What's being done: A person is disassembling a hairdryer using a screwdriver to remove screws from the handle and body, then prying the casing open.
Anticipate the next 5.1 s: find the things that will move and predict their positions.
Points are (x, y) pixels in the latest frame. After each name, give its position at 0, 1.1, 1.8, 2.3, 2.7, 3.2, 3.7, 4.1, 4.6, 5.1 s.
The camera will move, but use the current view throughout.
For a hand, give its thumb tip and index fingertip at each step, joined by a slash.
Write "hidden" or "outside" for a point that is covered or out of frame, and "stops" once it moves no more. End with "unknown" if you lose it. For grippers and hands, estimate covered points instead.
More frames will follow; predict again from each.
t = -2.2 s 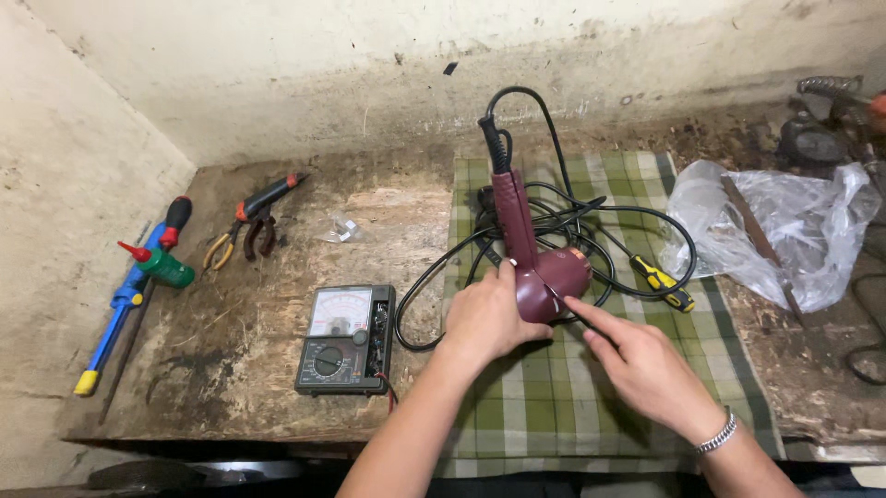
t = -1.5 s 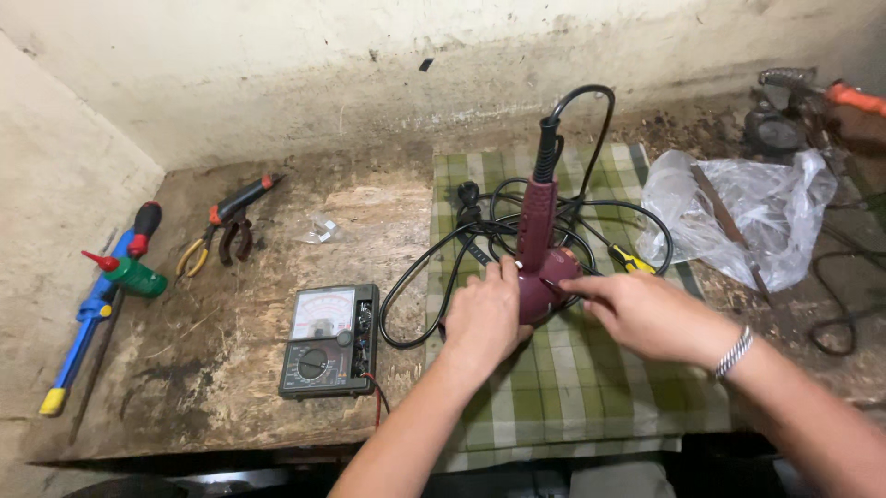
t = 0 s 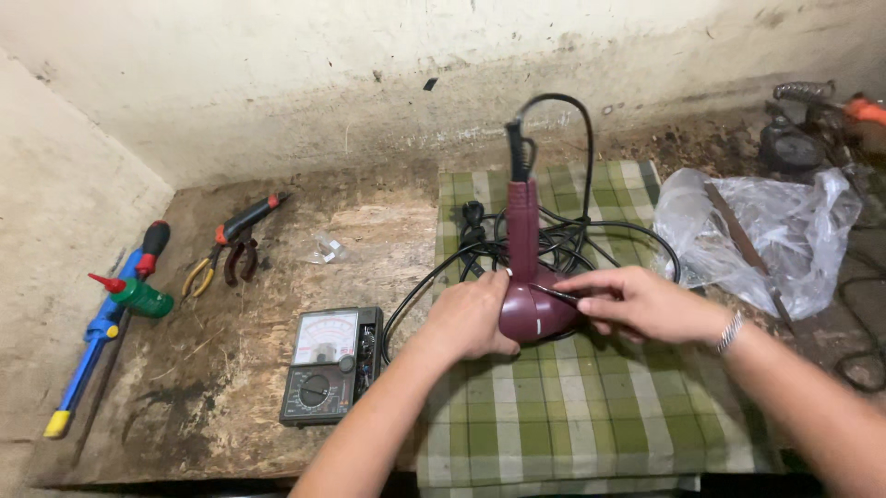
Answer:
maroon hairdryer with black cord: (530, 297) (492, 295) (486, 294) (486, 290) (486, 290) (492, 284) (484, 288) (480, 288) (476, 284) (472, 285)
amber-handled flat screwdriver: (561, 295) (575, 358) (522, 338) (510, 325) (527, 317) (525, 322) (513, 328) (507, 324) (499, 319) (541, 293)
left hand: (511, 352)/(504, 284) (497, 353)/(451, 274) (501, 346)/(443, 279) (495, 348)/(446, 278) (491, 349)/(446, 281) (495, 346)/(450, 274) (482, 345)/(443, 274) (481, 345)/(440, 270) (490, 340)/(435, 275) (485, 346)/(434, 270)
right hand: (585, 303)/(562, 291) (586, 391)/(576, 365) (552, 372)/(537, 340) (532, 333)/(526, 340) (546, 311)/(537, 318) (543, 333)/(536, 332) (529, 339)/(525, 342) (528, 337)/(525, 337) (522, 330)/(507, 318) (558, 304)/(548, 288)

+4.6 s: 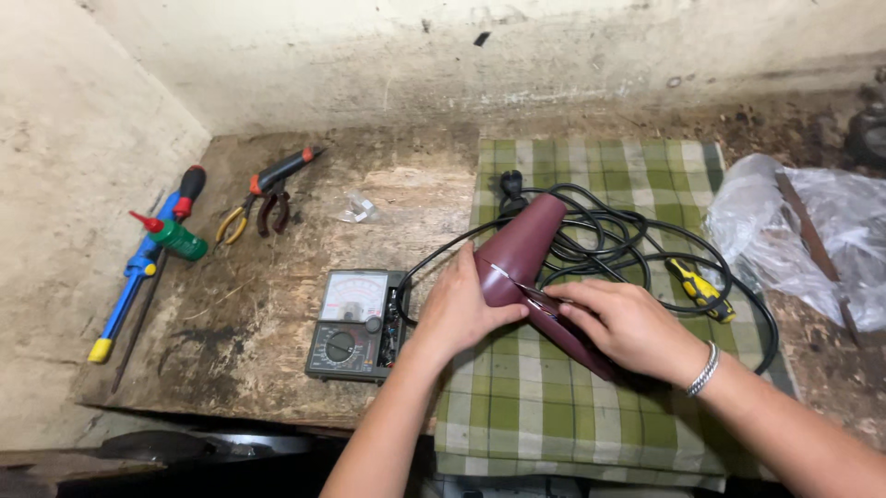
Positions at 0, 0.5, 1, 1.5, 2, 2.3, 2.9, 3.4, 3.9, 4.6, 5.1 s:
maroon hairdryer with black cord: (515, 256) (512, 256) (565, 230) (545, 238) (555, 239) (561, 240) (532, 288) (532, 288) (526, 284) (517, 284) (522, 252)
amber-handled flat screwdriver: (537, 295) (584, 272) hidden hidden hidden hidden hidden hidden (595, 297) (551, 321) (552, 290)
left hand: (526, 315)/(472, 243) (520, 321)/(472, 237) (548, 191)/(508, 171) (566, 295)/(582, 290) (562, 291)/(586, 291) (569, 295)/(588, 300) (572, 341)/(554, 331) (547, 344)/(499, 285) (543, 339)/(479, 257) (535, 325)/(486, 285) (554, 287)/(495, 245)
right hand: (561, 308)/(545, 293) (602, 284)/(592, 266) (577, 329)/(597, 291) (575, 339)/(594, 305) (592, 345)/(611, 326) (608, 346)/(627, 336) (626, 329)/(608, 310) (617, 316)/(613, 307) (607, 312)/(604, 290) (599, 351)/(580, 303) (607, 313)/(576, 291)

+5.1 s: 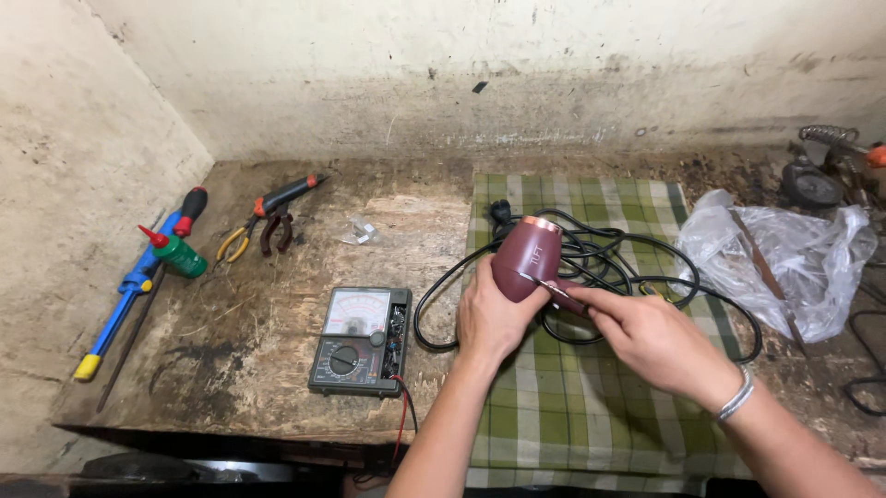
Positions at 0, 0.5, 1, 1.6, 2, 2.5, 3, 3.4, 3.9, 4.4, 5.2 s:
maroon hairdryer with black cord: (525, 264) (531, 266) (541, 283) (547, 299) (552, 306) (591, 354) (608, 370) (616, 372) (625, 377) (606, 368) (569, 348)
amber-handled flat screwdriver: (558, 289) (557, 270) (570, 265) (634, 243) (679, 235) stops
left hand: (555, 293)/(499, 259) (555, 301)/(497, 264) (566, 310)/(508, 268) (577, 318)/(517, 260) (586, 334)/(520, 270) (643, 385)/(536, 300) (555, 343)/(550, 318) (561, 355)/(557, 334) (561, 365)/(559, 346) (555, 370)/(549, 325) (616, 388)/(526, 302)
right hand: (600, 315)/(572, 299) (568, 274)/(564, 285) (582, 283)/(577, 284) (638, 257)/(636, 239) (599, 278)/(590, 234) (632, 338)/(601, 269) (665, 355)/(612, 284) (680, 369)/(620, 295) (687, 386)/(627, 306) (662, 367)/(619, 283) (623, 384)/(597, 338)

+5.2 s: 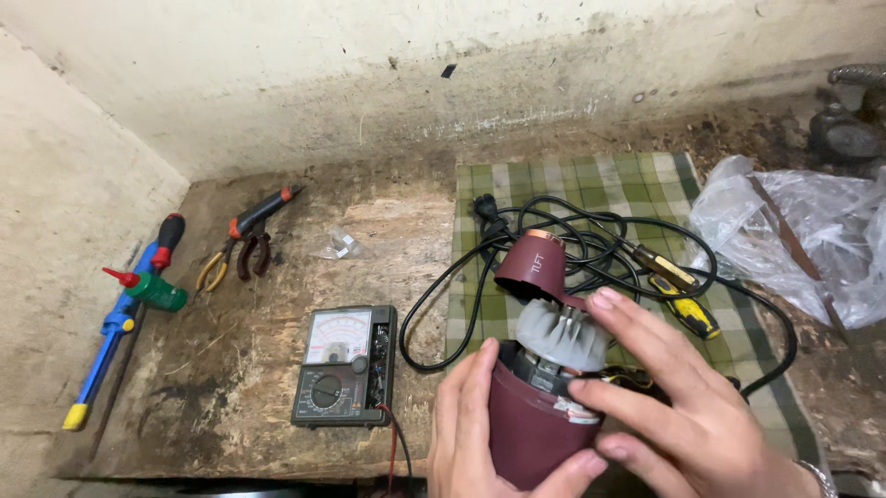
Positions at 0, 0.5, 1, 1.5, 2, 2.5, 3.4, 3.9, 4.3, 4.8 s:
maroon hairdryer with black cord: (543, 401) (547, 403) (543, 405) (546, 414) (545, 413) (488, 342) (535, 365) (530, 372) (524, 363) (511, 338)
maroon hairdryer rear casing: (533, 266) (533, 266) (533, 266) (533, 266) (533, 266) (533, 266) (533, 266) (533, 266) (533, 266) (555, 261)
left hand: (603, 450)/(489, 346) (601, 438)/(492, 343) (602, 456)/(479, 352) (549, 443)/(490, 363) (521, 416)/(487, 357) (517, 361)/(439, 307) (569, 380)/(507, 322) (572, 386)/(485, 350) (569, 366)/(479, 368) (559, 364)/(465, 321)
right hand: (609, 448)/(576, 387) (590, 456)/(582, 368) (607, 461)/(596, 388) (610, 459)/(602, 396) (592, 454)/(599, 394) (671, 346)/(675, 285) (645, 299)/(651, 275) (648, 348)/(658, 292) (598, 348)/(580, 302) (584, 327)/(569, 295)

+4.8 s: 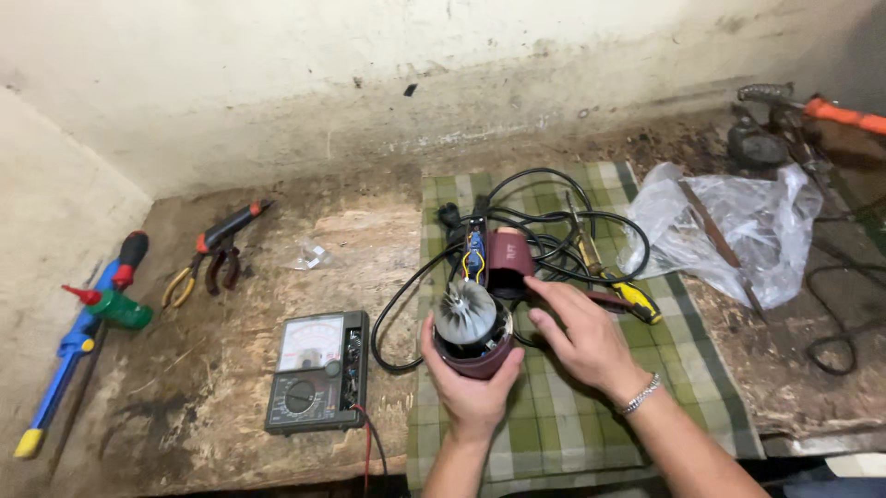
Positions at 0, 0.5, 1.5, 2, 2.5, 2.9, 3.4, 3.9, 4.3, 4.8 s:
maroon hairdryer with black cord: (472, 329) (461, 303) (510, 290) (501, 296) (498, 293) (492, 293) (466, 281) (492, 279) (497, 271) (502, 263)
maroon hairdryer rear casing: (511, 259) (546, 215) (555, 208) stops
dark red long-nose pliers: (221, 264) (221, 264) (222, 258) (340, 287) (556, 300) (593, 276) (611, 287) (621, 284) (567, 249) (541, 228)
left hand: (517, 350)/(430, 316) (497, 321)/(412, 282) (224, 271)/(211, 282) (345, 348)/(362, 330) (542, 373)/(517, 342) (518, 306)/(465, 253) (482, 274)/(432, 238) (526, 279)/(460, 244) (540, 281)/(468, 238) (547, 271)/(471, 230)
right hand: (537, 316)/(524, 287) (543, 290)/(550, 259) (491, 315)/(546, 252) (492, 315)/(542, 252) (542, 319)/(526, 289) (580, 286)/(558, 265) (606, 316)/(617, 311) (632, 318)/(667, 306) (609, 270)/(613, 282) (582, 258)/(589, 247)

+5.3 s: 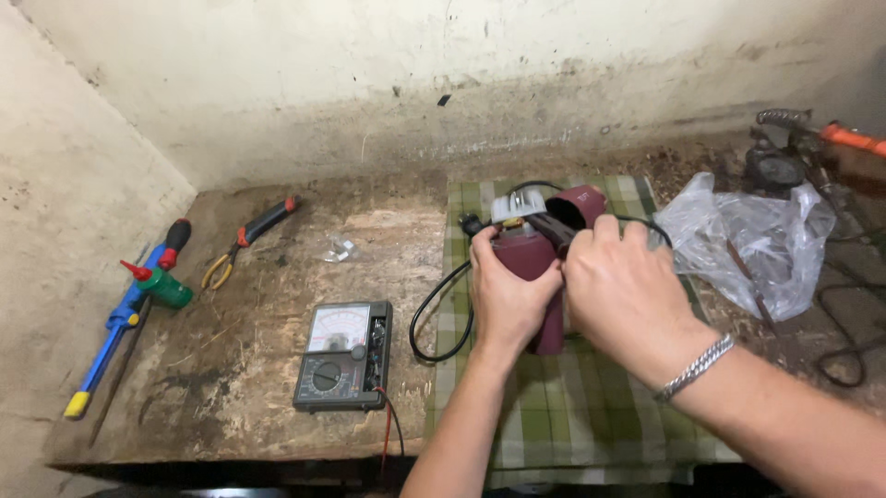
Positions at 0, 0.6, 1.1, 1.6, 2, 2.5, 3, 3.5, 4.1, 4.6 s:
maroon hairdryer with black cord: (526, 256) (543, 252) (532, 246) (541, 273) (543, 269) (538, 263) (525, 268) (521, 268) (507, 272) (520, 267)
dark red long-nose pliers: (556, 232) (579, 227) (554, 215) (588, 272) (578, 253) (570, 246) (565, 275) (554, 261) (546, 263) (562, 279)
left hand: (561, 266)/(498, 228) (583, 266)/(516, 222) (567, 257)/(504, 225) (572, 290)/(514, 244) (575, 289)/(520, 244) (570, 280)/(516, 242) (557, 284)/(508, 249) (549, 281)/(506, 249) (536, 279)/(490, 250) (547, 277)/(503, 244)
right hand: (577, 272)/(598, 261) (614, 269)/(625, 258) (586, 247)/(598, 237) (598, 322)/(607, 293) (601, 312)/(611, 285) (581, 276)/(595, 262) (570, 324)/(576, 288) (565, 306)/(572, 277) (554, 301)/(557, 274) (560, 310)/(567, 280)

